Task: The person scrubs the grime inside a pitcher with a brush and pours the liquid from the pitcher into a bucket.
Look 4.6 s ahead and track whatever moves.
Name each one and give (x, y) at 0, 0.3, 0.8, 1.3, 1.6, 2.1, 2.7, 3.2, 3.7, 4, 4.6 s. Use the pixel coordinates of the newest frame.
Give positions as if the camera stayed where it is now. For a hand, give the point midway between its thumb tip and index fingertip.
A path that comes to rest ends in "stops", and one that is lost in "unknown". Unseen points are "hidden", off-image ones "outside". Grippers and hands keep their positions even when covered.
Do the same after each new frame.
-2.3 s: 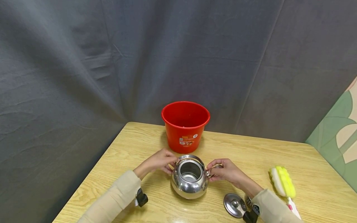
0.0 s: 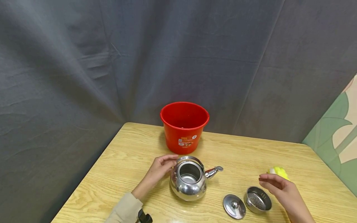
perforated metal strainer cup: (258, 200) (258, 200) (257, 199) (258, 201) (258, 202) (257, 201) (255, 194) (245, 192) (236, 190) (232, 188) (221, 183)
right hand: (264, 179) (266, 187) (267, 193) (267, 196) (266, 196) (267, 194) (267, 191) (258, 188) (248, 185) (243, 182) (233, 177)

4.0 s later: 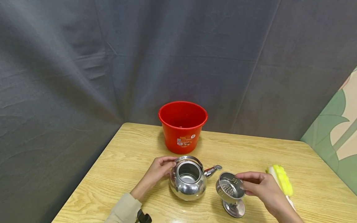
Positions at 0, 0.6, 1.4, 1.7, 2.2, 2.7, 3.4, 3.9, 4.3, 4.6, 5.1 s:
perforated metal strainer cup: (230, 188) (220, 183) (204, 174) (200, 172) (195, 170) (190, 170) (189, 170) (189, 171) stops
right hand: (242, 180) (232, 175) (217, 168) (213, 166) (207, 163) (203, 163) (201, 163) (199, 163) (197, 163) stops

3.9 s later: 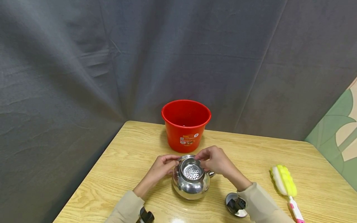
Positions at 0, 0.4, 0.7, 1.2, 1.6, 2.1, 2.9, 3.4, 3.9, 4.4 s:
right hand: (202, 162) (200, 162) (200, 163) (198, 164) (198, 164) (199, 166) (198, 159) (206, 160) (218, 164) (230, 174)

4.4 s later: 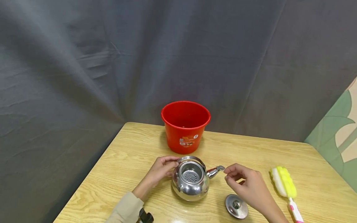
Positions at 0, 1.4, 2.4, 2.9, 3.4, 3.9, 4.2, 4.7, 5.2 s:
round steel lid with knob: (237, 206) (237, 206) (237, 206) (237, 207) (235, 205) (233, 201) (230, 196) (220, 189) (213, 181)
right hand: (230, 176) (239, 204) (239, 205) (239, 207) (239, 205) (235, 200) (232, 195) (224, 188) (217, 181)

